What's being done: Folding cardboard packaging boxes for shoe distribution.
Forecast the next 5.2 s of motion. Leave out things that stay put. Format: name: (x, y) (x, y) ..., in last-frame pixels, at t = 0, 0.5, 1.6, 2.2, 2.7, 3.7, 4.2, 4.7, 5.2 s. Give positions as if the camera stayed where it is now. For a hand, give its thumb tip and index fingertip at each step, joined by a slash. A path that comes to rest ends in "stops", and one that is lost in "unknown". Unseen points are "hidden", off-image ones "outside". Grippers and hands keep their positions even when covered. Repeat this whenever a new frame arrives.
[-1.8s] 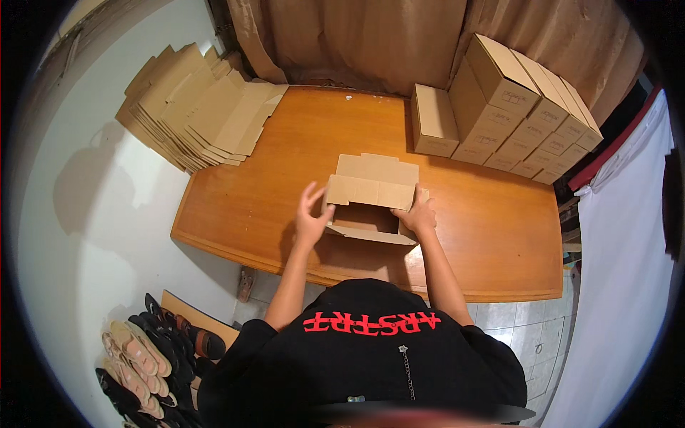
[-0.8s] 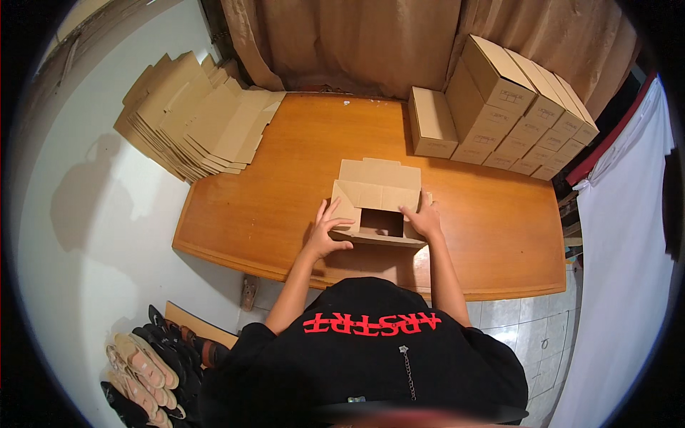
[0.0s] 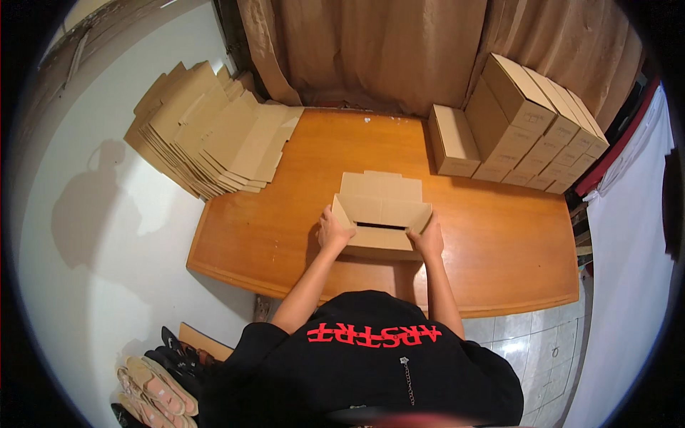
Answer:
brown cardboard shoe box: (381, 218) (379, 210) (360, 190) (368, 190) (375, 193) (367, 188) (450, 118) (461, 124) (459, 119)
left hand: (355, 231)/(330, 208) (345, 234)/(330, 221) (357, 233)/(352, 215) (334, 187)/(322, 175) (349, 212)/(337, 195) (374, 215)/(349, 204) (439, 154)/(425, 132) (437, 171)/(433, 158) (443, 177)/(437, 160)
right hand: (410, 232)/(434, 211) (421, 219)/(436, 213) (413, 207)/(427, 207) (384, 214)/(401, 196) (393, 219)/(404, 206) (371, 245)/(402, 207) (432, 161)/(470, 146) (447, 155)/(479, 142) (448, 148)/(481, 141)

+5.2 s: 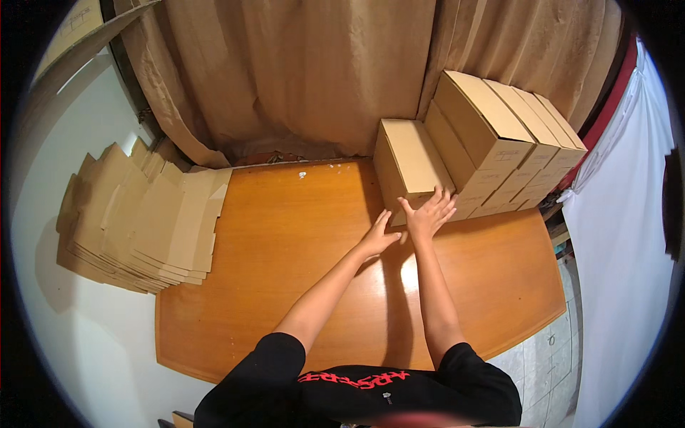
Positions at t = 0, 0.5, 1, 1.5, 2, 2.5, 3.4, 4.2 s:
brown cardboard shoe box: (182, 221) (182, 221) (182, 221) (182, 221) (182, 221) (182, 221) (219, 248) (328, 310)
left hand: (401, 234)/(393, 212) (392, 234)/(391, 211) (386, 231)/(393, 212) (390, 231)/(394, 214) (297, 284)/(289, 270) (237, 293)/(213, 288) (222, 297)/(210, 290) (302, 331)/(300, 327)
right hand: (403, 200)/(442, 187) (404, 198)/(434, 181) (404, 204)/(431, 188) (404, 206)/(435, 192) (294, 278)/(305, 253) (230, 282)/(226, 260) (265, 265)/(263, 258) (319, 345)/(316, 332)

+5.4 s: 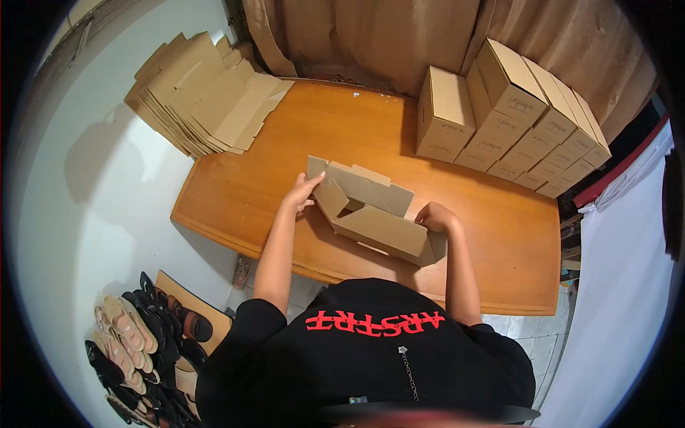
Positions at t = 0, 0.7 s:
left hand: (322, 174)/(314, 177) (300, 196)/(300, 184)
right hand: (418, 229)/(419, 224) (422, 207)/(430, 206)

